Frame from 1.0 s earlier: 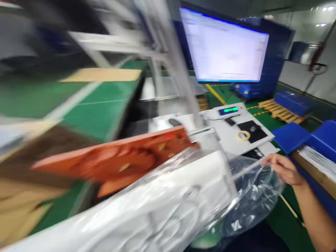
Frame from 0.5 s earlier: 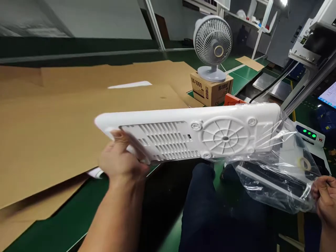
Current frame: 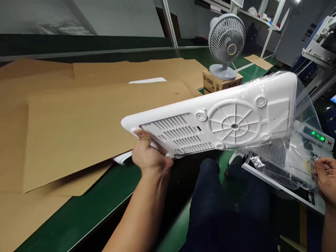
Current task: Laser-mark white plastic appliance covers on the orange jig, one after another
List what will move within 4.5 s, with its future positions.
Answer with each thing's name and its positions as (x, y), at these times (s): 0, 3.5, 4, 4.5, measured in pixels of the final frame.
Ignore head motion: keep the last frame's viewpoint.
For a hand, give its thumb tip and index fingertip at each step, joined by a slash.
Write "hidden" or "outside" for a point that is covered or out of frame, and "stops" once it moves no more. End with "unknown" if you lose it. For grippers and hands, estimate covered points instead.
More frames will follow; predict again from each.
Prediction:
white plastic appliance cover: (213, 119) (258, 124) (259, 121) (259, 119)
clear plastic bag: (291, 150) (277, 173) (275, 167) (276, 166)
left hand: (137, 127)/(152, 129) (235, 112)/(227, 106) (235, 108)/(228, 102) (234, 109)/(226, 104)
right hand: (313, 162)/(316, 163) (281, 139)/(285, 141) (280, 132)/(284, 135) (280, 132)/(284, 134)

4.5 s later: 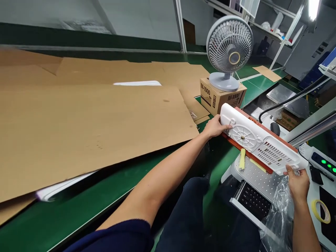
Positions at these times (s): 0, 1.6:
white plastic appliance cover: (261, 141) (252, 138)
clear plastic bag: (278, 217) outside
left hand: (232, 127)/(223, 120) (203, 206)/(204, 200)
right hand: (286, 166)/(291, 167) (288, 235)/(290, 229)

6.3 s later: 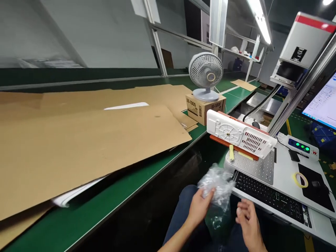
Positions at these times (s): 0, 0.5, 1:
clear plastic bag: (217, 188) (265, 192) (264, 166)
left hand: (214, 189)/(214, 188) (238, 172)/(240, 168) (217, 123)/(208, 116)
right hand: (237, 211)/(240, 205) (267, 179)/(276, 177) (259, 153)/(269, 148)

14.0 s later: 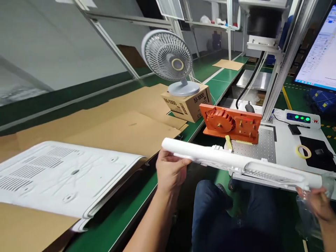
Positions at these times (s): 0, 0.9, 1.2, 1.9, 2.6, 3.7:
white plastic appliance cover: (242, 165) (232, 127) (233, 123) (231, 122) (227, 123) (227, 123)
clear plastic bag: (317, 213) hidden hidden (277, 162) (294, 216) (295, 199)
left hand: (192, 156)/(177, 143) (201, 119)/(192, 113) (201, 117)/(192, 109) (201, 116)/(192, 110) (214, 181)/(214, 177) (212, 189)/(209, 183)

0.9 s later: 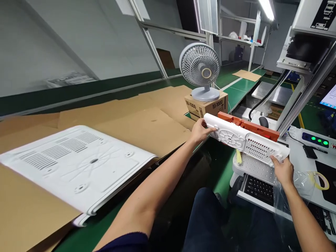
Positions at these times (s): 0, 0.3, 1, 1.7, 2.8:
white plastic appliance cover: (246, 141) (247, 137) (246, 136) (242, 136) (242, 136)
clear plastic bag: hidden hidden (291, 190) outside (309, 243)
left hand: (218, 129)/(210, 121) (218, 126)/(210, 118) (218, 125)/(211, 118) (217, 194)/(216, 190) (212, 203)/(210, 195)

